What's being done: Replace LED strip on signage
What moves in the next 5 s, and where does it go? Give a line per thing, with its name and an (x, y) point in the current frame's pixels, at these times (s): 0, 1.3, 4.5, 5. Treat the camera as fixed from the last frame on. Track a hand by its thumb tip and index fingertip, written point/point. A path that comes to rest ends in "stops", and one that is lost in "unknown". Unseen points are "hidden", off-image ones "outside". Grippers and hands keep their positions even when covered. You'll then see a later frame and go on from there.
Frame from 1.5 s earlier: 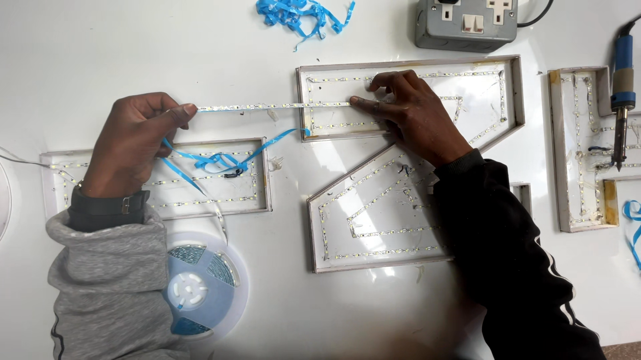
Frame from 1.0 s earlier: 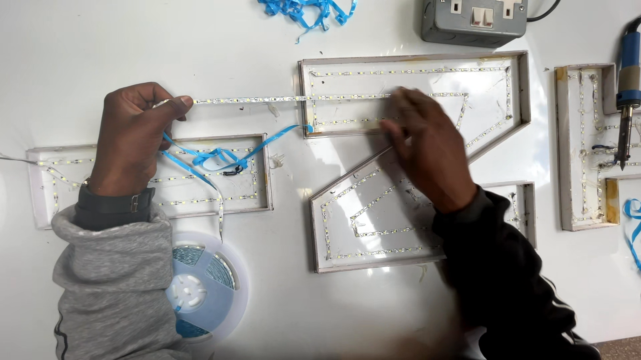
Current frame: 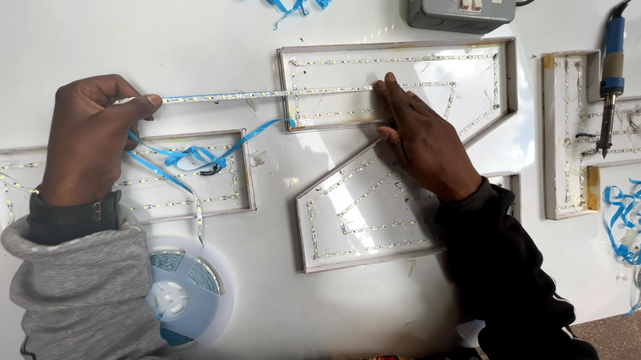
white LED strip: (220, 97) (208, 102) hidden hidden
curled blue and silver tape scraps: hidden hidden (638, 258) outside
right hand: (384, 127)/(395, 73) (315, 138)/(319, 81) outside outside

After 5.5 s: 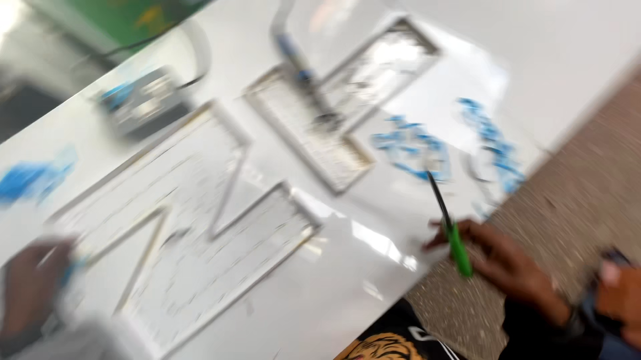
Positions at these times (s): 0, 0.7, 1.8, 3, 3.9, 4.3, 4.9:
green-handled scissors: (449, 228) (180, 317) (143, 296) (139, 294) (149, 295) (153, 297) (154, 300)
white LED strip: hidden (3, 321) (41, 278) (44, 278) (42, 278) (40, 279) (29, 282)
left hand: (73, 241)/(78, 242) (74, 249)/(77, 261) (63, 253)/(66, 269) (64, 256)/(63, 274) (63, 256)/(64, 273) (61, 256)/(62, 275) (51, 258)/(52, 275)
right hand: (453, 246)/(436, 227) outside (139, 315)/(151, 341) (134, 318)/(145, 344) (146, 319)/(153, 344) (152, 323)/(158, 347) (154, 331)/(157, 353)

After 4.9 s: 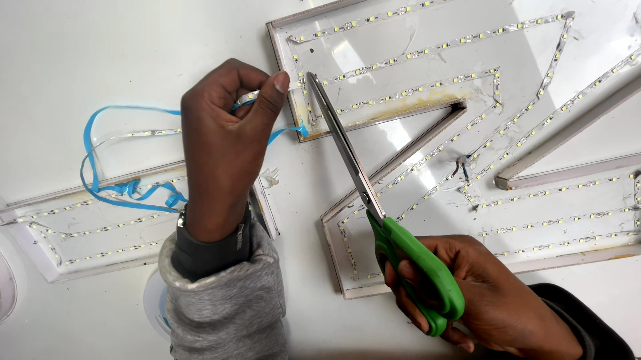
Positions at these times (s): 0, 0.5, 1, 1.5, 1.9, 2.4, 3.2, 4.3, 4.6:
green-handled scissors: (371, 202) (465, 273) (406, 290) (383, 329) stops
white LED strip: (246, 97) (219, 98) (230, 88) (195, 124) (223, 79) (232, 76) (233, 78) (225, 86) (228, 86)
long blue backing tape: (126, 188) (110, 211) (108, 207) (127, 188) (108, 206) (112, 202) (111, 204) (123, 211) (127, 211)
left hand: (286, 72)/(277, 102) (249, 64)/(249, 96) (263, 70)/(252, 90) (306, 42)/(265, 66) (264, 60)/(239, 97) (266, 64)/(239, 97) (262, 75)/(241, 103) (255, 73)/(242, 103) (255, 76)/(241, 107)
right hand: (398, 267)/(390, 292) (474, 341)/(461, 311) (477, 340)/(451, 302) (401, 338)/(418, 336) (374, 68)/(301, 43) (332, 59)/(286, 44) (403, 84)/(331, 79) (546, 80)/(472, 72) (556, 86)/(483, 71)

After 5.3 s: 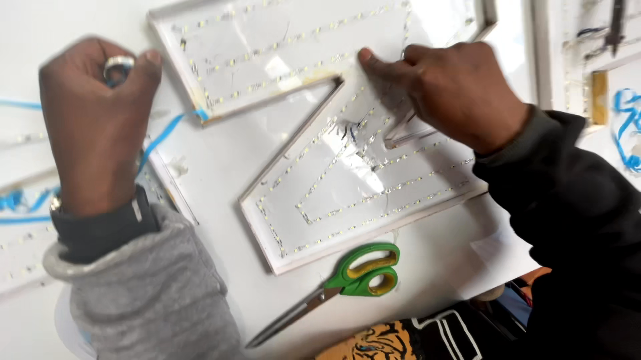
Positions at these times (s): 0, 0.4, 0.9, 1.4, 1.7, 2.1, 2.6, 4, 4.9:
white LED strip: (118, 63) (120, 59) (121, 61) (113, 53) (201, 169) (231, 344) (82, 357) (571, 277) (568, 298)
round plastic LED reel: (91, 327) (91, 327) (91, 327) (91, 327) (91, 327) (91, 327) (91, 327) (588, 284) (592, 302)
long blue backing tape: (15, 201) (18, 196) (13, 198) outside outside outside (45, 223) (551, 207) (560, 223)
left hand: (147, 51)/(135, 81) (151, 47)/(140, 79) (153, 48)/(145, 77) (151, 43)/(146, 73) (227, 174)/(231, 154) (226, 342)/(225, 339) outside (572, 307)/(561, 276) (569, 330)/(558, 280)
right hand: (427, 68)/(365, 49) (486, 44)/(432, 15) (459, 41)/(416, 12) (551, 90)/(539, 48) (398, 268)/(393, 225) (263, 352)/(255, 338) (190, 350)/(199, 278) (578, 294)/(605, 254) (567, 340)/(557, 279)

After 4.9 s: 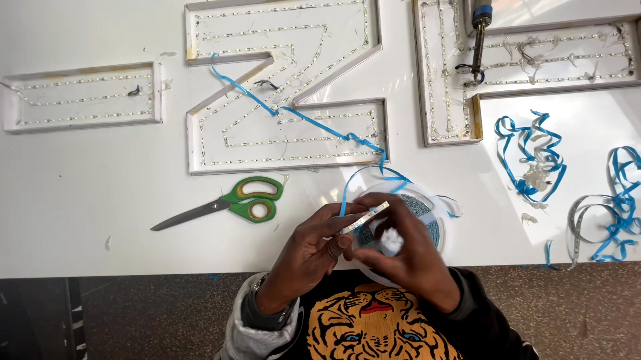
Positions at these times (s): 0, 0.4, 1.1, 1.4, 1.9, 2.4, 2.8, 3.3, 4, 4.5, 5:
white LED strip: (363, 219) (347, 223) (339, 218) (340, 230) (369, 243) (359, 228) (355, 228) (354, 227) (341, 235) (278, 216) (338, 207)
long blue backing tape: (346, 137) (356, 145) (346, 161) (351, 160) (353, 159) (349, 157) (345, 159) (348, 159) (349, 160) (404, 176) (434, 167)
left hand: (348, 237)/(366, 211) (336, 239)/(351, 217) (313, 226)/(333, 217) (312, 219)/(328, 202) (359, 253)/(366, 242) (354, 229)/(355, 231) (359, 229)/(368, 227) (367, 231)/(367, 227) (365, 234)/(363, 240) (277, 222)/(277, 221) (343, 223)/(351, 213)
right hand: (351, 255)/(360, 204) (429, 226)/(408, 211) (442, 221)/(434, 219) (448, 216)/(439, 207) (448, 220)/(440, 213) (436, 226)/(429, 217) (382, 232)/(378, 209) (382, 220)/(383, 218) (375, 237)/(375, 232) (600, 217)/(587, 197) (467, 182)/(483, 160)

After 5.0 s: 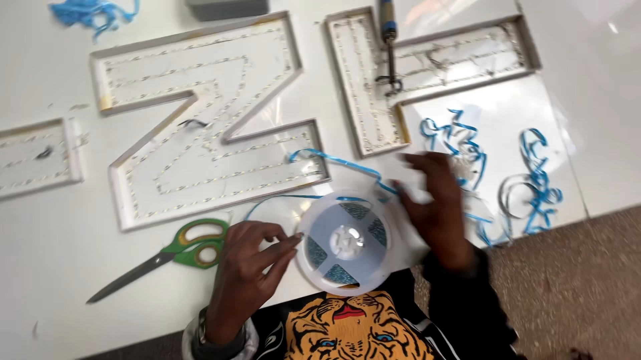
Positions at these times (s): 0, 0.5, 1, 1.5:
white LED strip: (285, 234) (265, 221) (273, 212) (292, 232)
long blue backing tape: (373, 174) (417, 203) (482, 146) (600, 106)
tangle of blue tape scraps with white bits: (456, 148) (456, 148) (519, 130) (616, 126)
curled blue and silver tape scraps: (531, 185) (531, 185) (611, 173) (631, 169)
left hand: (294, 248)/(300, 238) (258, 230)/(265, 223) (265, 219)/(271, 212) (304, 241)/(293, 235)
right hand: (405, 182)/(414, 160) (584, 188)/(579, 186) (552, 130)/(558, 124) (492, 138)/(509, 108)

